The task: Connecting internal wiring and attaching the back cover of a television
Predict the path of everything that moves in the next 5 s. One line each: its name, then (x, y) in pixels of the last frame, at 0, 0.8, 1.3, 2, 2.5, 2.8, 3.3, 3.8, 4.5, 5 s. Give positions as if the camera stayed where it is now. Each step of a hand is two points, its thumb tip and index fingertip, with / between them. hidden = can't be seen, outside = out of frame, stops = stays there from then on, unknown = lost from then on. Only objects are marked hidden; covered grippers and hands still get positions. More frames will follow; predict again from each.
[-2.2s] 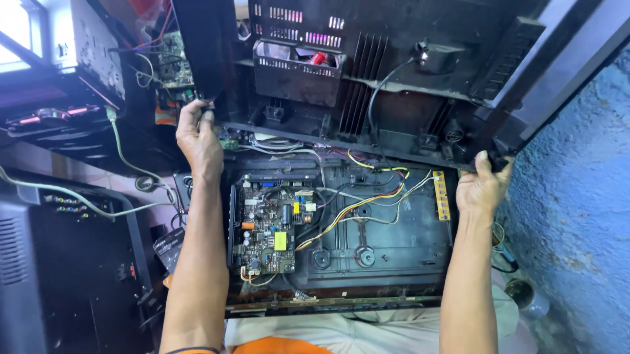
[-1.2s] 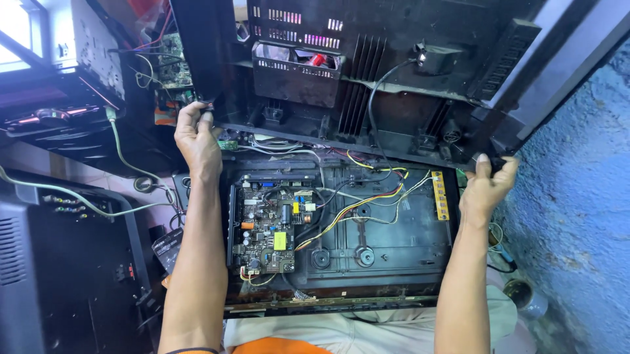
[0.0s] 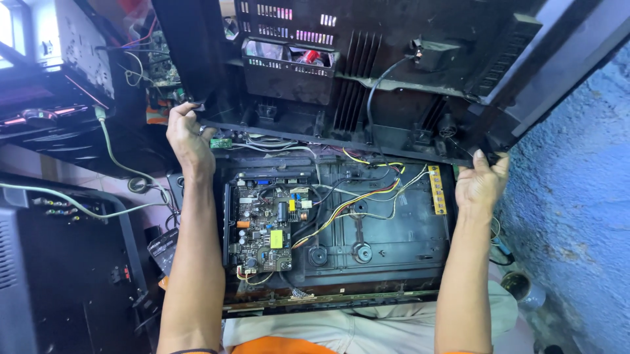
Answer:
black plastic TV back cover: (369, 65) (370, 69) (370, 68) (368, 69) (366, 68) (363, 69) (348, 70) stops
left hand: (192, 116)/(196, 104) (202, 122)/(197, 103) (200, 127)/(196, 110) (200, 128)/(196, 112) (203, 129)/(199, 114) (204, 129)/(199, 116) (208, 126)/(208, 113) (204, 103)/(207, 104) (204, 110)/(208, 116) (202, 104)/(207, 109)
right hand: (482, 153)/(492, 148) (482, 153)/(493, 151) (480, 157)/(492, 151) (475, 143)/(495, 137) (470, 149)/(491, 141) (469, 140)/(484, 131) (463, 142)/(480, 124) (462, 135)/(479, 124) (463, 138)/(473, 130) (464, 145)/(488, 126)

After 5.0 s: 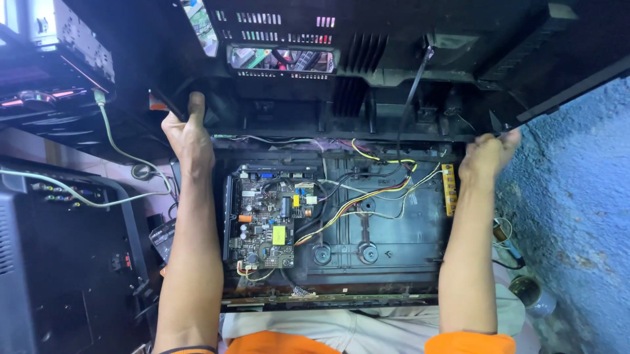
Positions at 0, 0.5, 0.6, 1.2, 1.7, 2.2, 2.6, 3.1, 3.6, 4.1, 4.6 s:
black plastic TV back cover: (356, 59) (353, 59) (354, 57) (355, 54) (355, 56) (356, 52) (352, 51) (353, 46) (355, 45) (355, 48) (353, 52)
black power cord with plug: (406, 110) (406, 110) (406, 110) (398, 124) (386, 127) (384, 128) (383, 128) (385, 123) (394, 118) stops
left hand: (199, 95)/(204, 101) (198, 93)/(203, 101) (198, 93)/(202, 101) (196, 94)/(202, 102) (198, 95)/(204, 103) (198, 96)/(202, 102) (195, 96)/(198, 100) (203, 98)/(196, 95) (196, 92)/(185, 86) (271, 98)/(268, 58) (292, 97)/(276, 62)
right hand: (478, 139)/(506, 119) (410, 148)/(414, 137) (401, 165)/(400, 145) (391, 192)/(385, 165) (374, 164)/(376, 141) (370, 157)/(378, 132) (366, 154)/(379, 132) (368, 156)/(378, 129) stops

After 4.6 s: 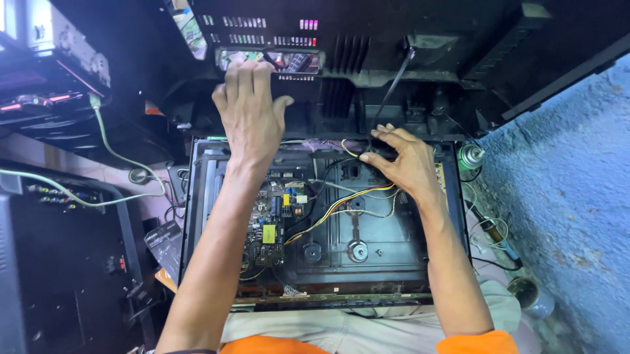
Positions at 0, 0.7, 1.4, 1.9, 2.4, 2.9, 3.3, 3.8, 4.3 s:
black plastic TV back cover: (345, 59) (349, 62) (349, 60) (342, 61) (333, 70) (334, 68) (332, 66) (333, 63) (336, 56)
black power cord with plug: (378, 114) (379, 119) (385, 123) (383, 124) (393, 126) (392, 125) (388, 123) (390, 118) (399, 119)
left hand: (287, 101)/(272, 68) (290, 92)/(281, 75) (291, 96)/(281, 83) (289, 94)/(280, 86) (281, 91)/(278, 82) (277, 91)/(278, 79) (272, 92)/(271, 75) (260, 91)/(267, 77) (268, 88)/(275, 91)
right hand: (364, 160)/(374, 133) (364, 154)/(369, 141) (376, 142)/(374, 145) (379, 141)/(374, 144) (387, 154)/(380, 146) (387, 154)/(377, 144) (375, 152)/(379, 123) (377, 155)/(376, 128) (380, 152)/(376, 149)

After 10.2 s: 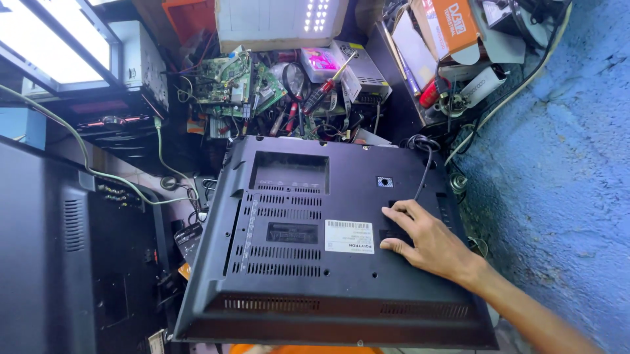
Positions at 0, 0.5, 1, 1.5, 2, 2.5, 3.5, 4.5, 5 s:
black plastic TV back cover: (335, 241) (329, 236) (327, 250) (329, 241) (329, 239) (326, 246) (331, 236) (330, 220) (328, 220)
black power cord with plug: (423, 152) (423, 152) (423, 152) (413, 142) (411, 135) (384, 157) stops
right hand: (385, 241)/(381, 210) (378, 256)/(379, 230) (397, 252)/(409, 228) (402, 159)/(419, 147) (441, 191)/(436, 172) (447, 241)/(458, 218) (416, 244)/(432, 215) (416, 221)/(438, 192) (424, 219)/(439, 198)

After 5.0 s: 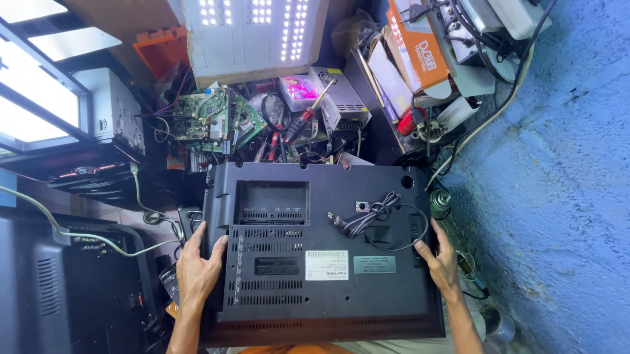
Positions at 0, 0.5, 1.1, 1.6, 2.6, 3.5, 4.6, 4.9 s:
left hand: (226, 240)/(202, 224) (227, 234)/(219, 213) (309, 251)/(296, 221) (313, 236)/(302, 222) (315, 224)/(301, 225) (314, 218)/(299, 223) (315, 219)/(301, 223) (305, 213)/(295, 214)
right hand: (417, 245)/(430, 220) (400, 242)/(421, 208) (370, 306)/(405, 253) (356, 335)/(361, 272) (328, 255)/(336, 222) (301, 185)/(316, 164) stops

